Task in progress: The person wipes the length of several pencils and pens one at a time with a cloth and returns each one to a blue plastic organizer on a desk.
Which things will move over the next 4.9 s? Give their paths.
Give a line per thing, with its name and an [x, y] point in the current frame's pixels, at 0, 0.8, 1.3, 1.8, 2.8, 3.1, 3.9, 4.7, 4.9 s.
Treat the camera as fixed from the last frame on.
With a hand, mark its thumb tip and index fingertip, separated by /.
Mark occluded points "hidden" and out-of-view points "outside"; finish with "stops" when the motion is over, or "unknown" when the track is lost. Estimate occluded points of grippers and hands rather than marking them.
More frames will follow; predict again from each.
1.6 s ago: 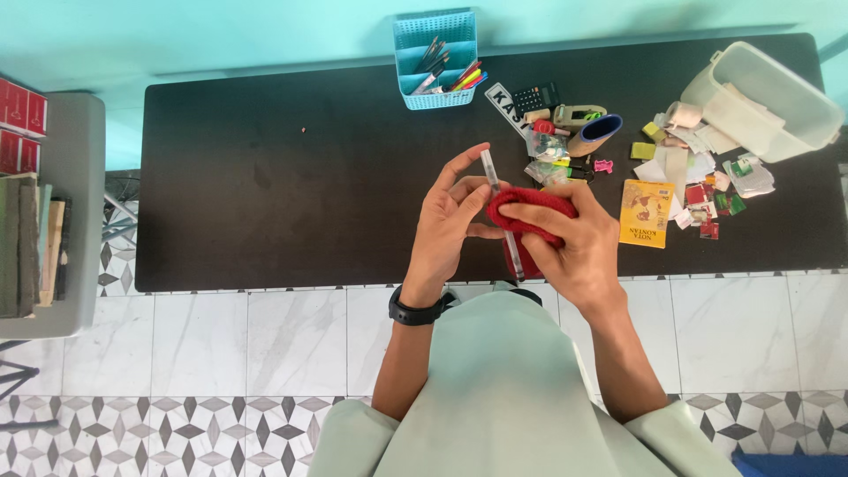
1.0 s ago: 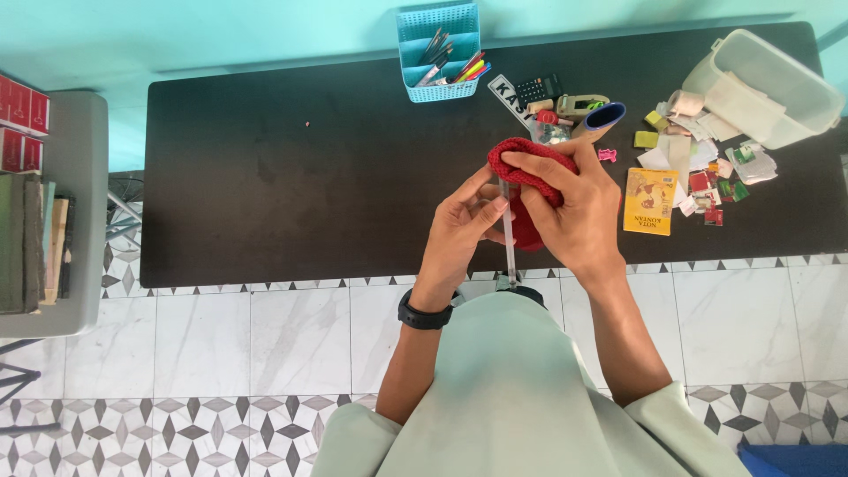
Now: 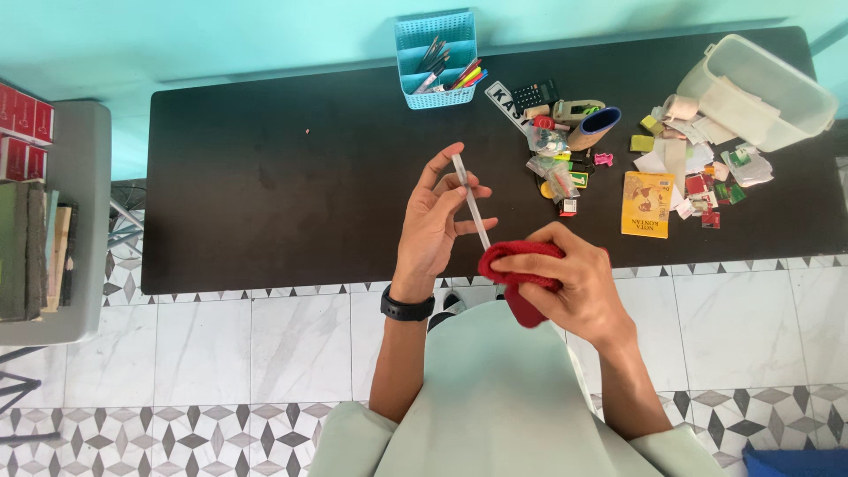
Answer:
red cloth: [522, 269] [528, 203] [537, 197] [574, 168] [566, 152] [580, 133] [580, 195] [580, 178] [579, 183]
clear pen with frosted cap: [474, 212] [500, 229] [508, 231] [546, 201] [540, 179] [550, 187] [539, 162] [571, 188] [578, 192]
left hand: [466, 188]/[460, 147] [477, 188]/[489, 165] [498, 189]/[504, 163] [507, 162]/[507, 156] [523, 151]/[519, 116] [530, 155]/[533, 126] [520, 126]/[525, 104] [546, 148]/[557, 132] [564, 157]/[560, 131]
right hand: [523, 286]/[502, 260] [506, 224]/[502, 199] [534, 217]/[516, 194] [575, 183]/[560, 153] [556, 170]/[550, 143] [556, 152]/[554, 124] [570, 216]/[563, 192] [579, 175]/[568, 151] [585, 166]/[570, 146]

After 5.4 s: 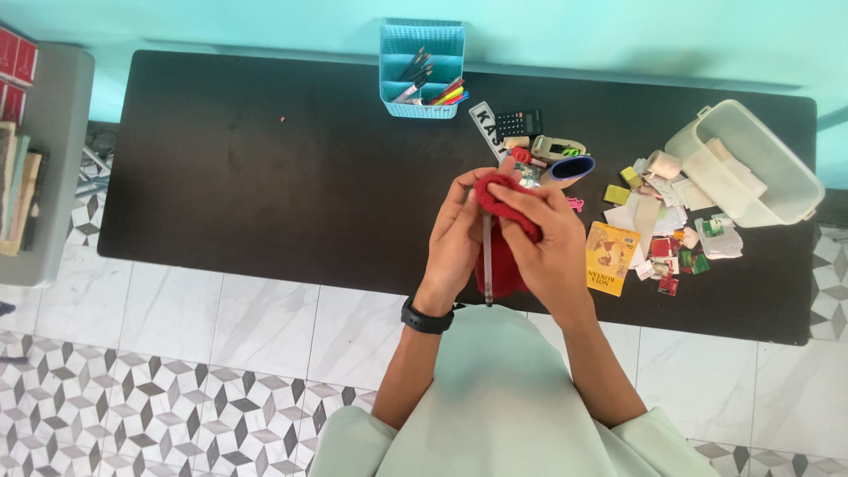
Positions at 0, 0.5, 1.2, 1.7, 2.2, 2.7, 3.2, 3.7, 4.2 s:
red cloth: [505, 232] [477, 251] [466, 194] [466, 159] [444, 185] [447, 239] [461, 173] [473, 146] [462, 176]
clear pen with frosted cap: [486, 248] [457, 197] [443, 190] [449, 196] [427, 176] [414, 157] [438, 188] [451, 192] [449, 178]
left hand: [472, 190]/[493, 171] [444, 138]/[470, 149] [427, 130]/[463, 113] [436, 147]/[457, 123] [409, 122]/[433, 109] [392, 110]/[414, 111] [422, 136]/[438, 115] [444, 148]/[465, 129] [435, 133]/[459, 111]
right hand: [508, 220]/[498, 189] [484, 257]/[469, 224] [464, 213]/[449, 181] [469, 167]/[456, 133] [444, 197]/[431, 163] [447, 254]/[429, 222] [456, 191]/[441, 158] [472, 150]/[463, 117] [457, 189]/[450, 152]

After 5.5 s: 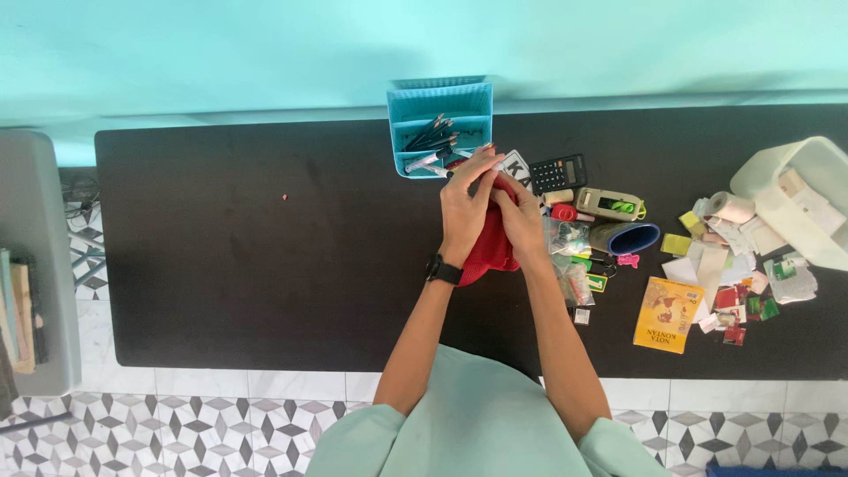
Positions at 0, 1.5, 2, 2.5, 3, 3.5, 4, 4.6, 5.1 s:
red cloth: [493, 241] [555, 327] [572, 341] [570, 342] [555, 352] [537, 357] [530, 368] [536, 387] [562, 414]
black pencil: hidden hidden hidden hidden [513, 215] [490, 233] [476, 239] [493, 291] [526, 345]
clear pen with bluish cap: hidden hidden hidden [547, 196] [532, 220] [506, 243] [494, 241] [499, 275] [499, 275]
left hand: [493, 170]/[498, 155] [536, 226]/[535, 223] [545, 221]/[540, 222] [545, 232]/[540, 223] [528, 241]/[518, 229] [493, 267]/[492, 247] [487, 264]/[470, 244] [491, 307]/[497, 284] [515, 391]/[526, 345]
right hand: [493, 187]/[487, 168] [564, 283]/[564, 262] [580, 298]/[577, 279] [577, 300]/[574, 280] [563, 310]/[560, 290] [547, 316]/[545, 293] [544, 329]/[545, 304] [540, 358]/[541, 332] [537, 417]/[533, 412]

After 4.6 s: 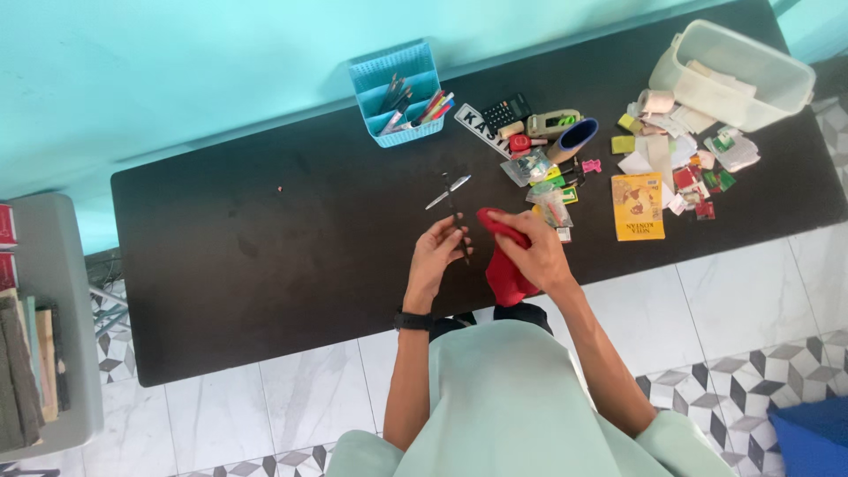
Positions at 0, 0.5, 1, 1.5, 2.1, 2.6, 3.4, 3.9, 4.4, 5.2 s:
red cloth: [505, 268] [508, 234] [520, 179] [512, 214] [550, 241] [554, 249] [556, 154] [548, 207] [566, 236] [535, 230]
black pencil: [457, 221] [470, 202] [491, 213] [495, 186] [513, 197] [515, 206] [525, 208] [512, 186] [488, 179] [515, 177]
left hand: [458, 233]/[460, 218] [474, 246]/[473, 208] [491, 245]/[492, 212] [498, 225]/[499, 188] [500, 214]/[520, 196] [516, 221]/[513, 186] [527, 225]/[522, 189] [503, 193]/[510, 163] [488, 181]/[491, 162] [518, 194]/[530, 181]
right hand: [499, 239]/[492, 213] [495, 256]/[480, 231] [505, 197]/[495, 168] [510, 203]/[506, 167] [538, 258]/[528, 228] [548, 273]/[530, 252] [546, 166]/[536, 130] [540, 229]/[529, 196] [555, 260]/[537, 242] [533, 222]/[548, 173]

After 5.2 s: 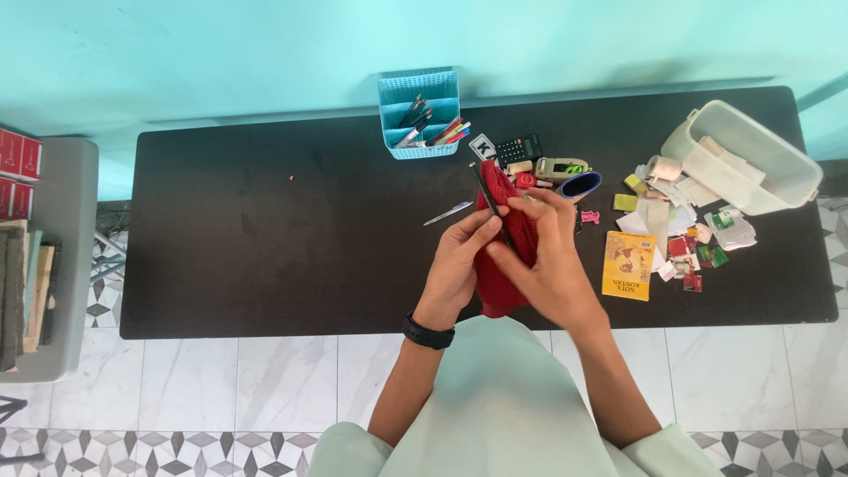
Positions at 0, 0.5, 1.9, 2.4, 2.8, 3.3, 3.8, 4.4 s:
red cloth: [501, 258] [495, 251] [481, 269] [485, 262] [477, 232] [490, 247] [497, 251] [485, 257]
black pencil: [492, 205] [496, 194] [487, 213] [476, 181] [487, 197] [512, 221] [502, 199] [480, 196]
left hand: [494, 222]/[508, 213] [487, 227]/[471, 184] [484, 225]/[500, 219] [481, 217]/[501, 216] [461, 188]/[482, 184] [460, 208]/[483, 190] [490, 211]/[509, 195] [480, 207]/[497, 197]
right hand: [499, 250]/[518, 206] [516, 230]/[525, 216] [506, 254]/[515, 245] [492, 211]/[498, 204] [508, 237]/[514, 230] [540, 262]/[542, 256] [523, 234]/[531, 237] [503, 230]/[508, 230]

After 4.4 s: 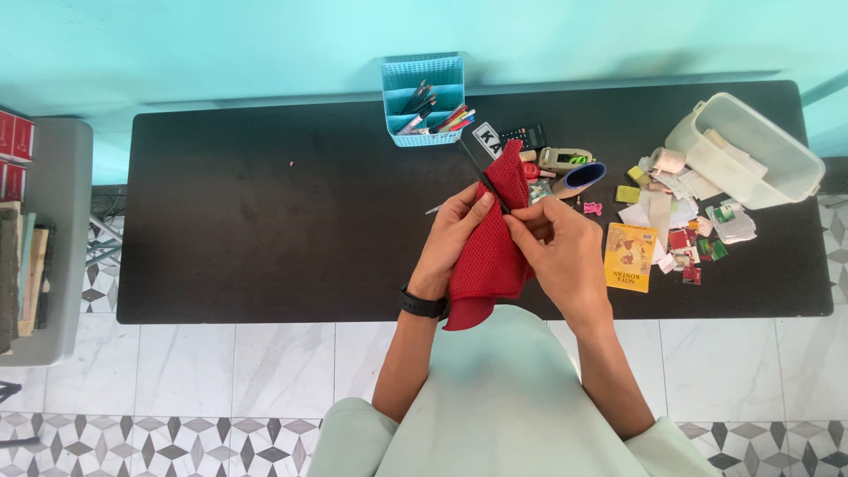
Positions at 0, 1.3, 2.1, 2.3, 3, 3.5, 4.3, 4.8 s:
red cloth: [490, 246] [474, 261] [475, 263] [475, 262] [474, 251] [480, 261] [481, 287] [486, 280]
black pencil: [488, 184] [481, 223] [470, 195] [473, 197] [496, 236] [482, 196] [500, 225] [518, 160]
left hand: [487, 196]/[504, 187] [469, 206]/[485, 196] [477, 213]/[492, 205] [476, 211]/[490, 204] [468, 199]/[481, 184] [486, 205]/[504, 198] [501, 245]/[513, 229] [498, 237]/[505, 221]
right hand: [510, 219]/[515, 219] [509, 267]/[505, 245] [500, 247]/[506, 232] [502, 254]/[509, 240] [524, 275]/[519, 274] [504, 251]/[514, 240] [503, 184]/[504, 184] [533, 113]/[536, 119]

